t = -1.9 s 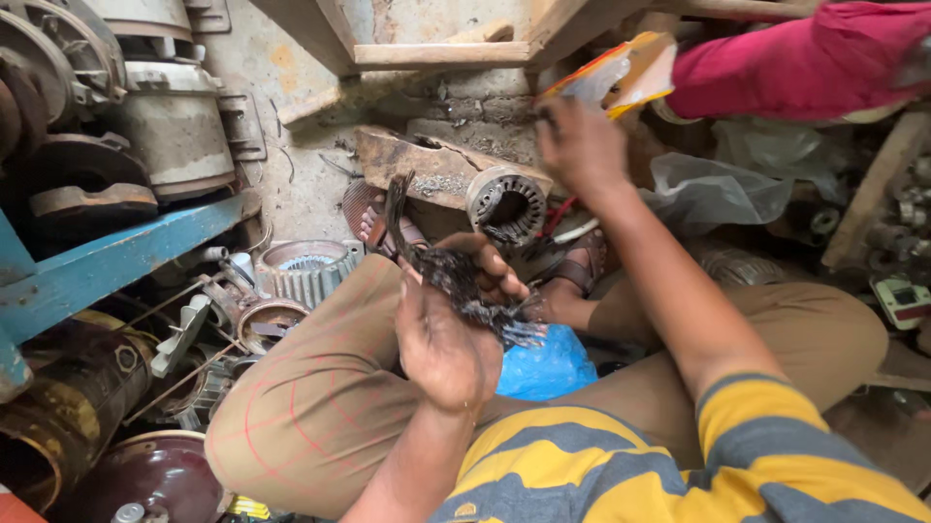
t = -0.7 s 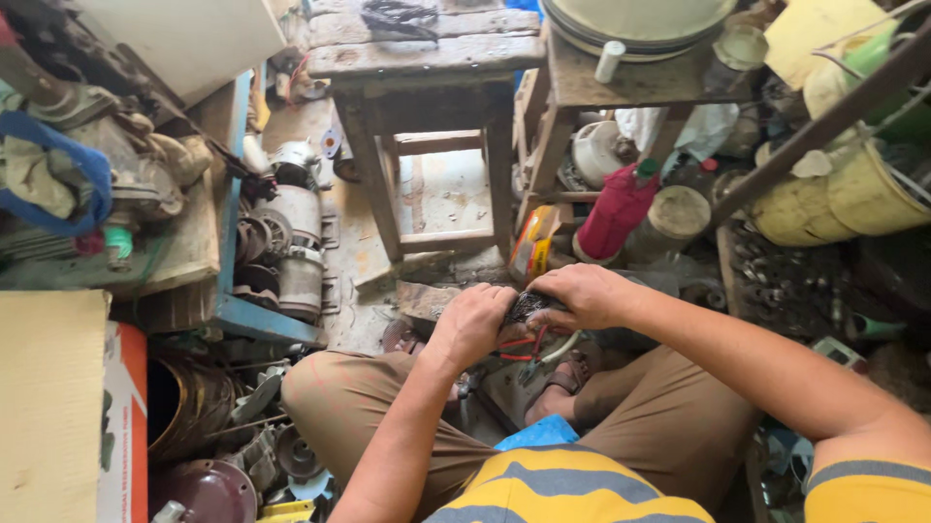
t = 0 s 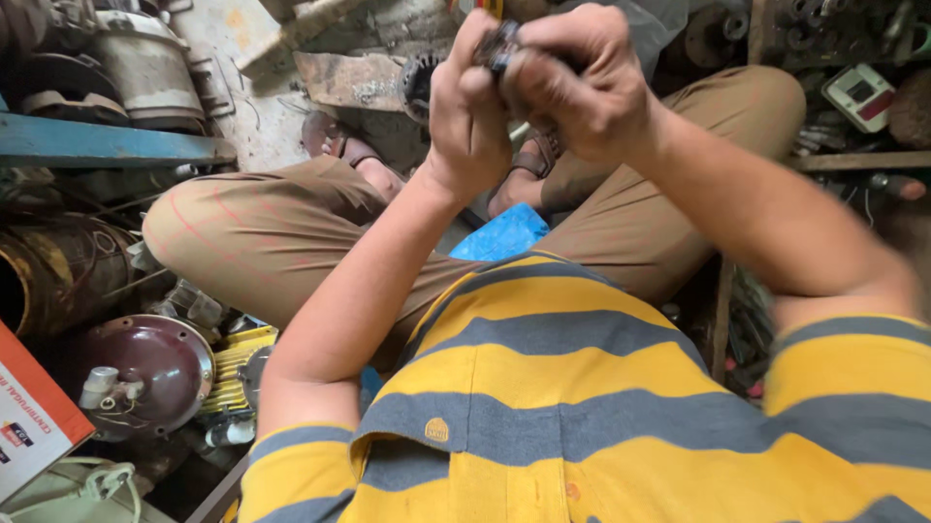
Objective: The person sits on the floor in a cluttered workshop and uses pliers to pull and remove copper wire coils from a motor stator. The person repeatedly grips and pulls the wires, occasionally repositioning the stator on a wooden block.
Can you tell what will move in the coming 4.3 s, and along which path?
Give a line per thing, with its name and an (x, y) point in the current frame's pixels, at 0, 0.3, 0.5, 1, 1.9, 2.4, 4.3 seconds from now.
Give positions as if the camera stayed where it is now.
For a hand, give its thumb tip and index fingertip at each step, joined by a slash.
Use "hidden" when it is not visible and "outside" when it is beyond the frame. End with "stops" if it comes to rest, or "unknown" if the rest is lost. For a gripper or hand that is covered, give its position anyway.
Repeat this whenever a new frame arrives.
dark tangled wire bundle: (502, 48) (491, 36) (495, 49) (495, 75) (516, 84) (566, 126) outside
left hand: (498, 67)/(510, 48) (506, 111)/outside (527, 138)/(469, 8) (514, 133)/(463, 55) (525, 116)/(506, 108) (560, 158)/(548, 143) (509, 141)/(472, 106)
right hand: (518, 73)/(519, 94) (551, 42)/(528, 47) (558, 43)/(538, 15) (537, 33)/(494, 76) outside/(547, 58) (600, 19)/(592, 92) (496, 16)/(508, 8)

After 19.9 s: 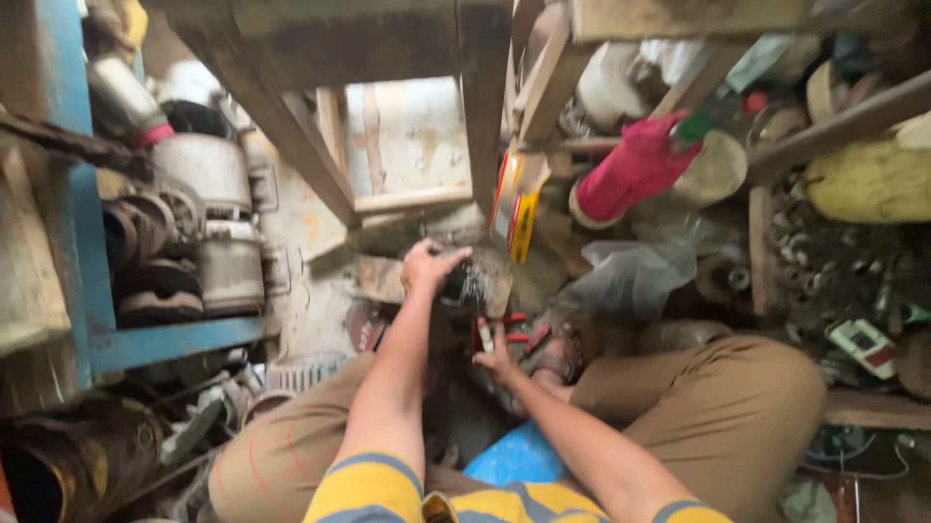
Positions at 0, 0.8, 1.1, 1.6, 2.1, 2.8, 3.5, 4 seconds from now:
pliers with red and white handles: (482, 331) (480, 328) (486, 331) (467, 388) (555, 328) (552, 324) (543, 314) (529, 322)
small clump of wire strands: hidden (473, 294) (474, 293) (424, 412) (546, 288) (537, 268) hidden hidden
left hand: (473, 251)/(443, 250) (472, 260)/(443, 264) (471, 254)/(440, 257) (471, 257)/(440, 262) (474, 255)/(442, 260) (560, 308)/(540, 247) (420, 252)/(467, 252) (455, 253)/(461, 271)
right hand: (465, 349)/(475, 305) (465, 336)/(468, 310) (463, 345)/(478, 304) (482, 382)/(476, 354) (546, 379)/(543, 347) (549, 359)/(531, 344) (532, 328)/(527, 309) (518, 330)/(513, 312)

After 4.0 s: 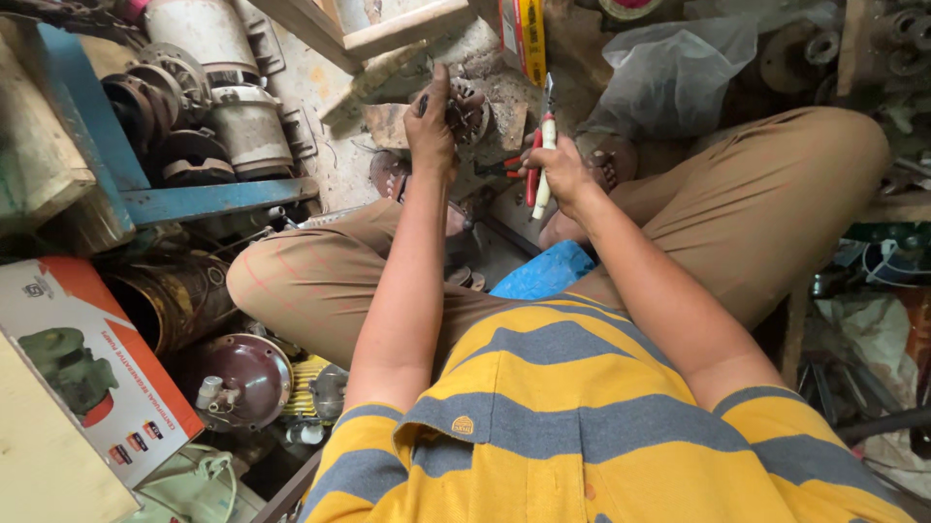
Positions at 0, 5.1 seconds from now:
pliers with red and white handles: (543, 142) (520, 147)
right hand: (528, 152)/(525, 133) (515, 160)/(513, 118)

